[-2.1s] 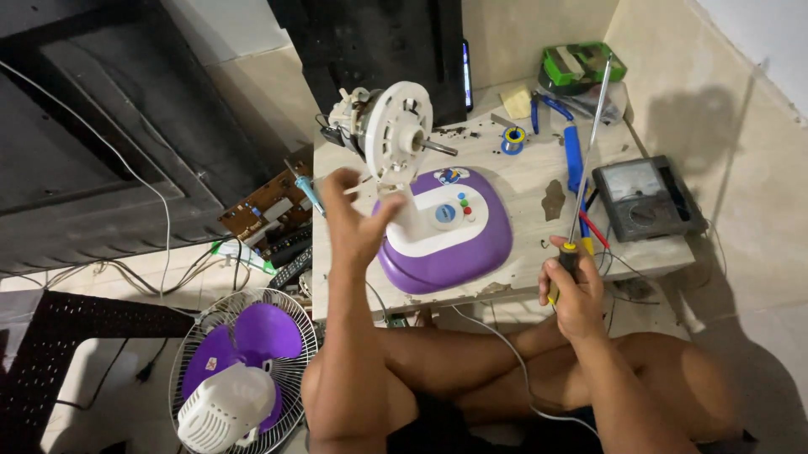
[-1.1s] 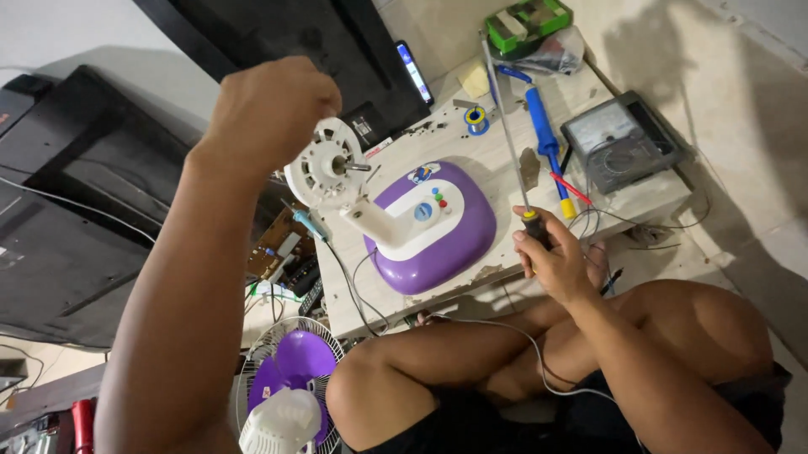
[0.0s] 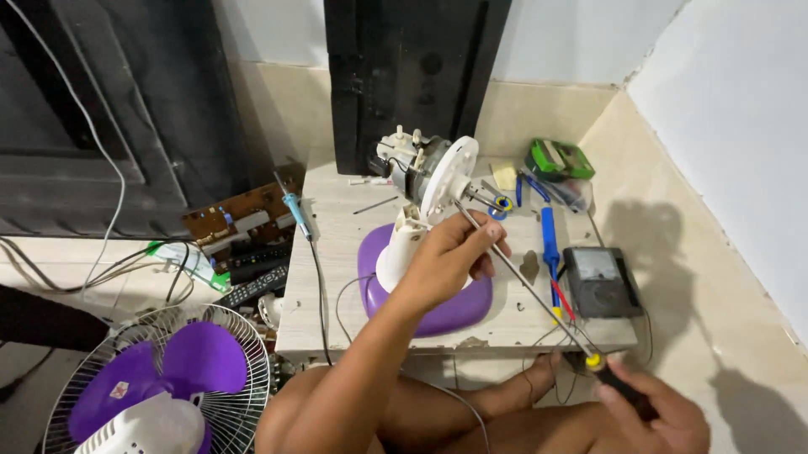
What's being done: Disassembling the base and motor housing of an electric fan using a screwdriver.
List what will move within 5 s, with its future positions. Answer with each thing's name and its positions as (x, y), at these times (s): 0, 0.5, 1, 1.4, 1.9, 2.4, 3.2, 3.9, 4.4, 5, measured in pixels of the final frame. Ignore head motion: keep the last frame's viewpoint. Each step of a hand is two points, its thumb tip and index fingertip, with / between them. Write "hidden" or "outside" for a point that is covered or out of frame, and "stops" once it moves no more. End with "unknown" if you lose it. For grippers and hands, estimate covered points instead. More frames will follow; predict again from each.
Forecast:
long screwdriver with black and yellow handle: (555, 318) (593, 301) (618, 295) (618, 276) (606, 273) (604, 266) (598, 276) (607, 277) (620, 264) (627, 264)
purple and white fan body with exposed motor: (414, 233) (414, 233) (417, 236) (420, 230) (425, 233) (429, 239) (430, 237) stops
left hand: (494, 229)/(501, 239) (486, 228)/(489, 252) (423, 217)/(389, 165) (430, 216)/(388, 165) (436, 217)/(393, 175) (436, 218)/(390, 177) (438, 222)/(398, 177) (442, 221)/(401, 179) (444, 221)/(402, 179) (452, 222)/(440, 194)
right hand: (605, 406)/(613, 371) (685, 369)/(662, 330) (732, 319)/(684, 310) (704, 341)/(709, 294) (663, 323)/(695, 309) (656, 313)/(655, 303) (613, 293)/(612, 285) (569, 268)/(573, 251) (560, 250)/(569, 263) (547, 227)/(555, 246)

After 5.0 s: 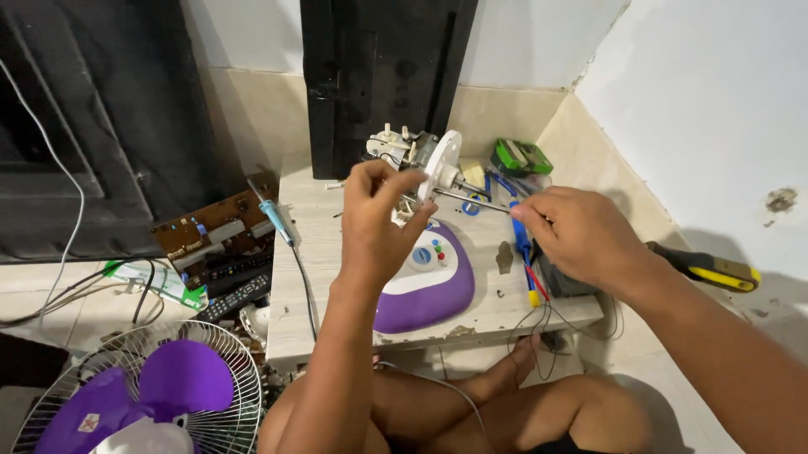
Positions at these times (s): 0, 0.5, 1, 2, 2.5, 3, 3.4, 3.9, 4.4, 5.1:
long screwdriver with black and yellow handle: (593, 235) (596, 241) (598, 362) (553, 275) (565, 251) (558, 249) (563, 251) (566, 248) (564, 246) (568, 235)
purple and white fan body with exposed motor: (410, 228) (405, 228) (391, 225) stops
left hand: (434, 206)/(422, 178) (426, 191)/(438, 184) (420, 202)/(420, 191) (464, 212)/(471, 208) (459, 209)/(466, 205) (460, 209)/(471, 204) (462, 207)/(472, 202) (462, 209)/(471, 199) (464, 208)/(471, 198) (439, 208)/(438, 195)
right hand: (521, 206)/(529, 224) (519, 221)/(524, 218) (595, 366)/(588, 367) (605, 329)/(599, 294) (619, 293)/(624, 259) (609, 287)/(597, 266) (603, 284)/(595, 270) (566, 260)/(578, 259) (551, 247)/(559, 241) (525, 225)/(534, 221)

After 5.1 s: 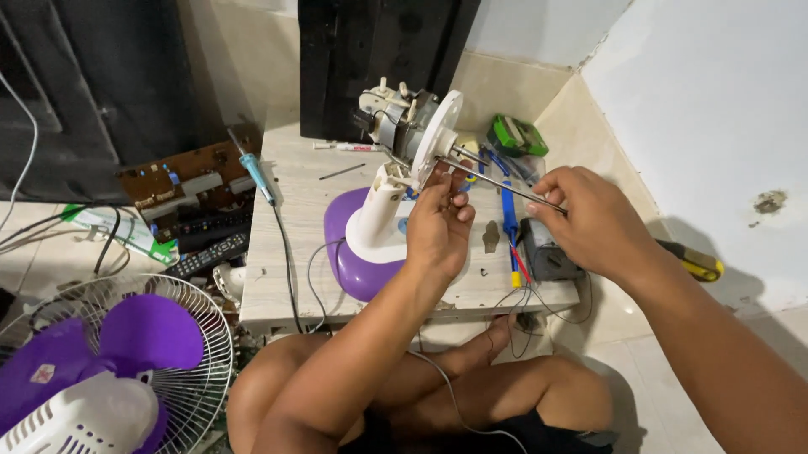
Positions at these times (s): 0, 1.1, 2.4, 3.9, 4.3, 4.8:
long screwdriver with black and yellow handle: (578, 216) (586, 214) (537, 268) (580, 234) (580, 228) (582, 222)
purple and white fan body with exposed motor: (393, 194) (394, 195) (397, 202) (407, 203) stops
left hand: (446, 178)/(446, 164) (441, 164)/(443, 162) (457, 198)/(466, 205) (463, 171)/(473, 174) (470, 170)/(481, 170) (473, 171)/(480, 175)
right hand: (535, 202)/(544, 199) (518, 191)/(522, 188) (567, 334)/(576, 297) (641, 281)/(637, 250) (625, 272)/(633, 232) (631, 262)/(616, 246)

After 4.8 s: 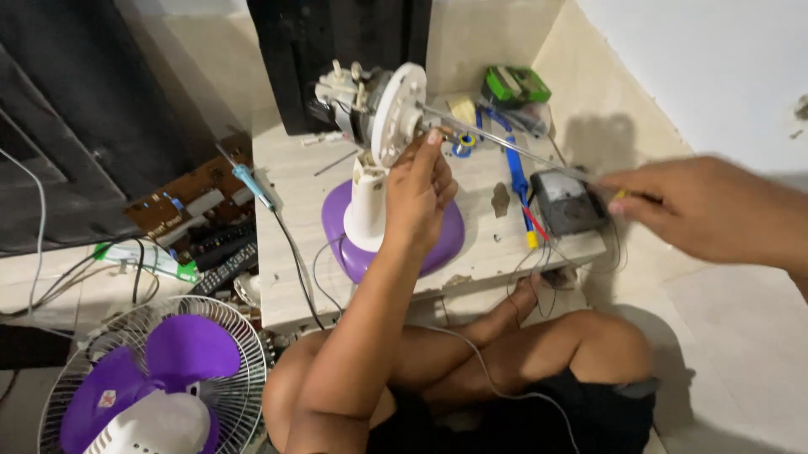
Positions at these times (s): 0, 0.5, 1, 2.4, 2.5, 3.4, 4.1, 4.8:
long screwdriver with black and yellow handle: (568, 170) (582, 162) (581, 154) (580, 165) (576, 170) (571, 176) (584, 159) (586, 170)
left hand: (434, 139)/(445, 142) (437, 141)/(451, 135) (433, 141)/(447, 140) (430, 134)/(438, 147) (429, 136)/(436, 151) (429, 134)/(441, 141) (432, 136)/(448, 142) (436, 138)/(438, 157)
right hand: (626, 204)/(610, 189) (634, 193)/(618, 167) (633, 186)/(631, 161) (617, 203)/(617, 183) (617, 205)/(608, 194) (625, 206)/(612, 192) (619, 196)/(619, 176) (630, 209)/(628, 182)

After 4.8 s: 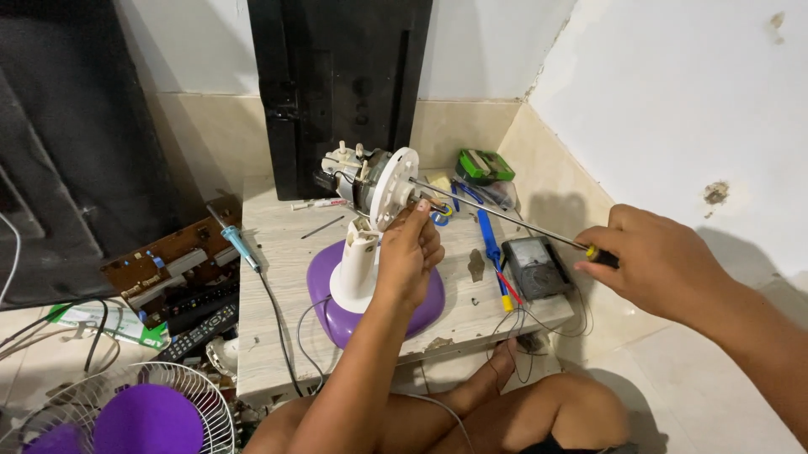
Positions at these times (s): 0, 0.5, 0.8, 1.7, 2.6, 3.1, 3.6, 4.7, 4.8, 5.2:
long screwdriver with black and yellow handle: (550, 235) (555, 231) (548, 238) (572, 252) (553, 279) (555, 228) (547, 229) (558, 219) stops
left hand: (424, 205)/(427, 221) (424, 205)/(427, 221) (423, 205)/(426, 222) (403, 213)/(418, 219) (418, 221)/(424, 229) (418, 207)/(428, 216) (416, 209)/(427, 216) (398, 206)/(409, 223) (393, 205)/(405, 218) (393, 203)/(414, 211)
right hand: (589, 268)/(585, 246) (587, 261)/(587, 240) (588, 272)/(579, 249) (623, 346)/(607, 267) (636, 304)/(606, 297) (608, 269)/(621, 239) (592, 263)/(582, 246) (526, 218)/(536, 197) (527, 207)/(536, 218) (502, 209)/(509, 205)

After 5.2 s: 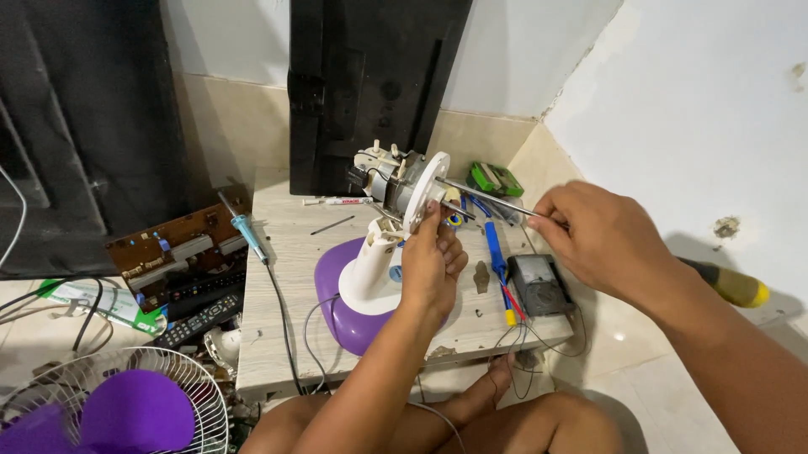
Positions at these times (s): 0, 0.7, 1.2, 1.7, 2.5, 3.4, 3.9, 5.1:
long screwdriver with black and yellow handle: (597, 237) (599, 238) (601, 235) (624, 262) (581, 309) (564, 309) (539, 313) (455, 330)
left hand: (431, 204)/(450, 214) (431, 201)/(439, 230) (431, 204)/(446, 224) (436, 215)/(458, 218) (445, 269)/(461, 269) (358, 199)/(355, 203) (420, 234)/(428, 218) (359, 212)/(433, 144)
right hand: (541, 220)/(547, 217) (509, 213)/(516, 205) (500, 202)/(506, 208) (526, 233)/(534, 234) (580, 285)/(580, 285) (571, 291)/(565, 291) (548, 295)/(532, 305) (458, 357)/(459, 346)

